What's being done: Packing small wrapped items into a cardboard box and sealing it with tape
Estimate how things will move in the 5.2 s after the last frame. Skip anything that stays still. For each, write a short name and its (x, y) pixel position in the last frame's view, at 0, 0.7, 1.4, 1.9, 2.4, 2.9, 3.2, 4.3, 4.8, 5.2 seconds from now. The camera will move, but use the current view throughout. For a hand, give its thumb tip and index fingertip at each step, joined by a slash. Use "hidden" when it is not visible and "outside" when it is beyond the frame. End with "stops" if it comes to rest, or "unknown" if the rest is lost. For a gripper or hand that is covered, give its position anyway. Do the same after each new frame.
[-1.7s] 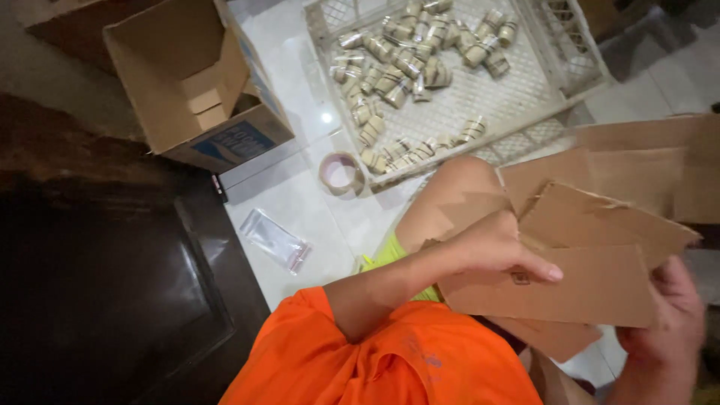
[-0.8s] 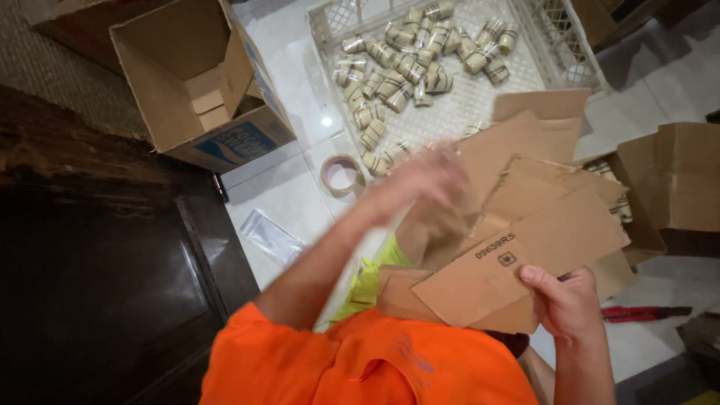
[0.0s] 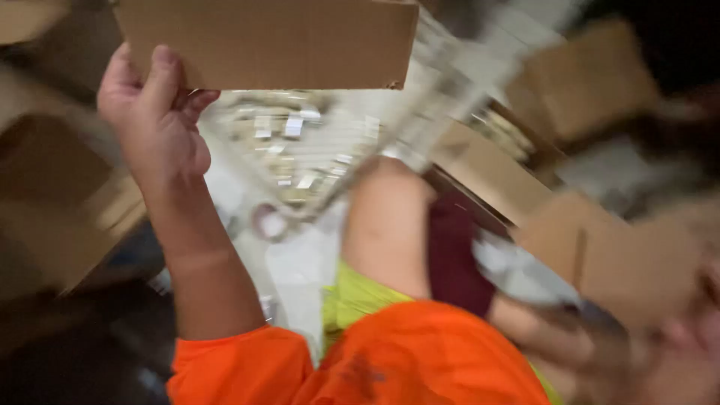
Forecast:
bunch of flat cardboard pieces: (562, 244) (681, 284) (591, 249) (431, 189) outside outside (68, 194) hidden hidden hidden
brown cardboard strip: (270, 43) (493, 135) (511, 140) (523, 147) stops
small cardboard box of wrapped items: (489, 169) (489, 169) (489, 169) (489, 169) (489, 169) (489, 169) (489, 169) (541, 176) (544, 169) (544, 169)
taped cardboard box: (585, 81) (585, 81) (585, 81) (585, 81) (585, 81) (585, 81) (585, 81) (585, 81) (576, 71) (528, 50)
left hand: (170, 53)/(159, 46) (461, 111)/(452, 116) (485, 113)/(462, 101) (428, 233)/(411, 198) (10, 177)/outside (5, 183)/outside (67, 195)/(63, 191) (496, 113)/(472, 138) (466, 114)/(454, 119) (527, 162)/(519, 113)

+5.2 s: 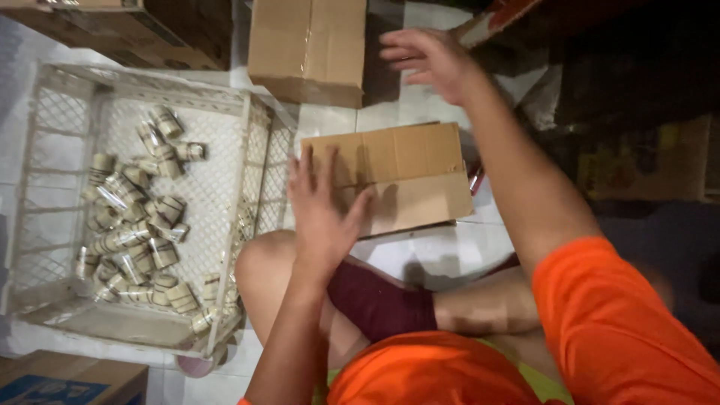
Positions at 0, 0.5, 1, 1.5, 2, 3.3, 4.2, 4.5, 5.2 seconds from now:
red utility knife: (477, 180) (477, 180) (477, 180) (477, 180) (477, 180) (490, 150) (455, 159) (452, 154) (454, 172)
left hand: (364, 190)/(326, 147) (312, 181)/(297, 159) (321, 180)/(297, 165) (438, 196)/(395, 135) (437, 195)/(394, 138) (442, 198)/(398, 142) (433, 241)/(429, 171) (433, 240)/(429, 172) (429, 236)/(426, 171)
right hand: (405, 47)/(388, 42) (454, 153)/(458, 149) (463, 151)/(467, 142) (459, 168)/(471, 143) (459, 172)/(472, 149) (481, 170)/(501, 160) (462, 191)/(465, 155) (459, 188)/(462, 152) (461, 208)/(462, 169)

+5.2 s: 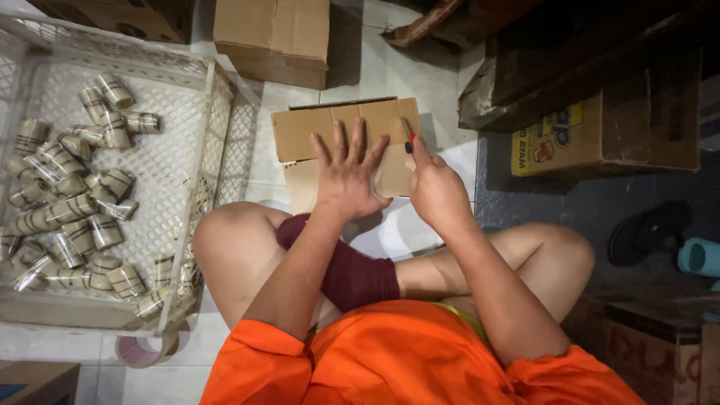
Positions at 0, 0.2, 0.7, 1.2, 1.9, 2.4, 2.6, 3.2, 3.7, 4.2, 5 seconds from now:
brown cardboard strip: (344, 128) (344, 128) (344, 128) (344, 128) (344, 128) (344, 128) (332, 125) (311, 124) (316, 141) (313, 157) (360, 184)
small cardboard box of wrapped items: (348, 154) (348, 154) (348, 154) (348, 154) (348, 154) (348, 154) (350, 150) (350, 153) (346, 140) (354, 139) (366, 148)
red utility knife: (411, 143) (412, 153) (415, 172) (422, 199) (424, 152) (434, 156) (457, 178) (425, 190) (425, 159) (412, 190) (453, 124)
left hand: (390, 199)/(386, 139) (390, 198)/(386, 139) (390, 199)/(386, 140) (388, 201)/(386, 141) (391, 204)/(386, 139) (408, 195)/(393, 129) (397, 148)/(407, 121) (379, 140)/(383, 137) (370, 95)/(353, 73) (351, 102)/(339, 68) (337, 128)/(313, 86)
right hand: (418, 173)/(418, 136) (418, 186)/(418, 148) (422, 206)/(422, 168) (431, 234)/(428, 195) (404, 169)/(422, 164) (410, 166)/(425, 170) (425, 182)/(440, 193) (392, 181)/(396, 183) (397, 161)/(397, 160) (407, 180)/(395, 191) (425, 138)/(436, 141)

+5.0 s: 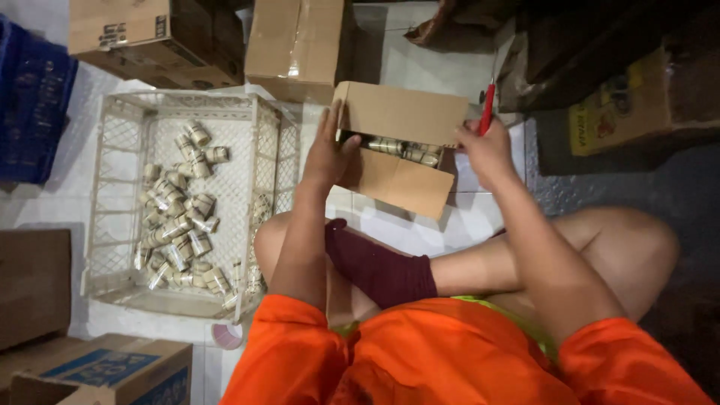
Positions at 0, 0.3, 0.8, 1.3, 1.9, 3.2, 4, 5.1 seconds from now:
brown cardboard strip: (396, 183) (398, 178) (430, 177) (425, 184) (428, 188) (436, 181) (428, 185) (428, 185)
small cardboard box of wrapped items: (396, 149) (400, 147) (416, 153) (416, 158) (418, 160) (415, 158) (407, 162) (407, 162)
red utility knife: (487, 109) (485, 143) (510, 135) (495, 127) (501, 126) (491, 126) (488, 132) (468, 136)
left hand: (356, 136)/(332, 102) (353, 129)/(348, 122) (362, 162)/(337, 143) (371, 159)/(345, 129) (398, 154)/(359, 129) (434, 175)/(394, 127) (430, 172)/(392, 131) (443, 213)/(423, 146)
right hand: (458, 129)/(471, 130) (450, 154)/(468, 157) (472, 163)/(495, 158) (468, 142)/(479, 128) (474, 138)/(489, 140) (480, 142)/(493, 119) (483, 148)/(486, 121) (471, 151)/(468, 126)

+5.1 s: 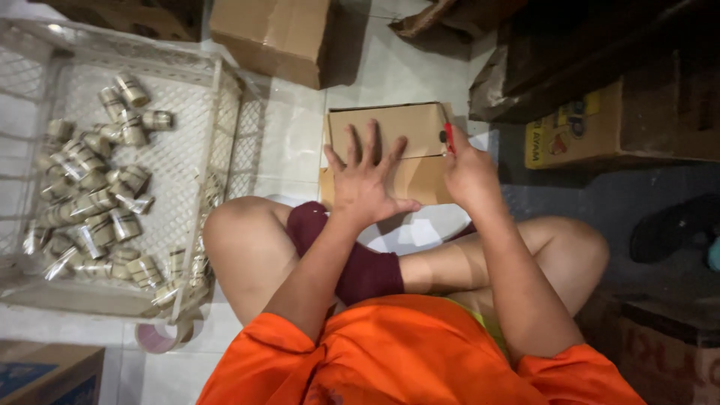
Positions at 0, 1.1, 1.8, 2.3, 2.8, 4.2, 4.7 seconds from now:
red utility knife: (448, 137) (451, 161) (451, 188) (453, 212) (492, 218) (471, 164) (471, 164)
left hand: (421, 212)/(406, 141) (415, 206)/(404, 140) (418, 207)/(403, 141) (419, 207)/(405, 142) (420, 207)/(404, 143) (377, 158)/(325, 122) (379, 160)/(331, 123)
right hand: (450, 153)/(448, 128) (454, 181)/(453, 156) (455, 209)/(455, 181) (455, 236)/(458, 206) (486, 241)/(489, 208) (425, 168)/(443, 132) (416, 154)/(448, 126)

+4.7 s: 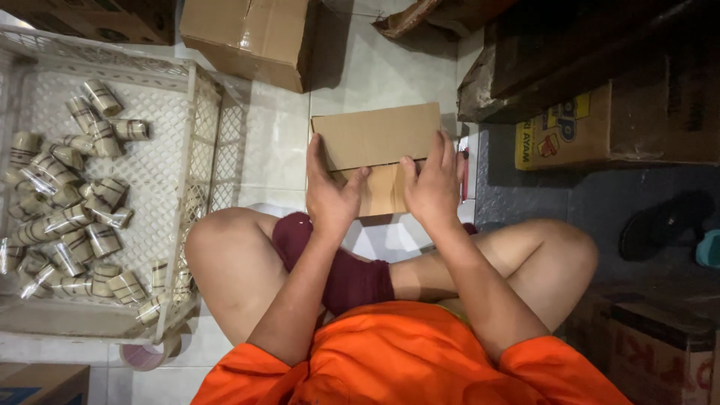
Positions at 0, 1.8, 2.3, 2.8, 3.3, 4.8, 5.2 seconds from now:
brown cardboard strip: (382, 189) (338, 220) stops
roll of clear packing tape: hidden outside (90, 358) (345, 273) (361, 273) (354, 314) (353, 296)
left hand: (365, 171)/(313, 133) (168, 351)/(110, 338) (207, 317)/(125, 281) (376, 301)/(350, 206) (372, 306)/(366, 194) (332, 339)/(383, 224) (330, 312)/(361, 245)
right hand: (403, 162)/(435, 133) (445, 179)/(447, 154) (418, 218)/(420, 178) (390, 260)/(366, 213) (393, 229)/(375, 207) (395, 262)/(398, 259) (406, 241)/(406, 245)

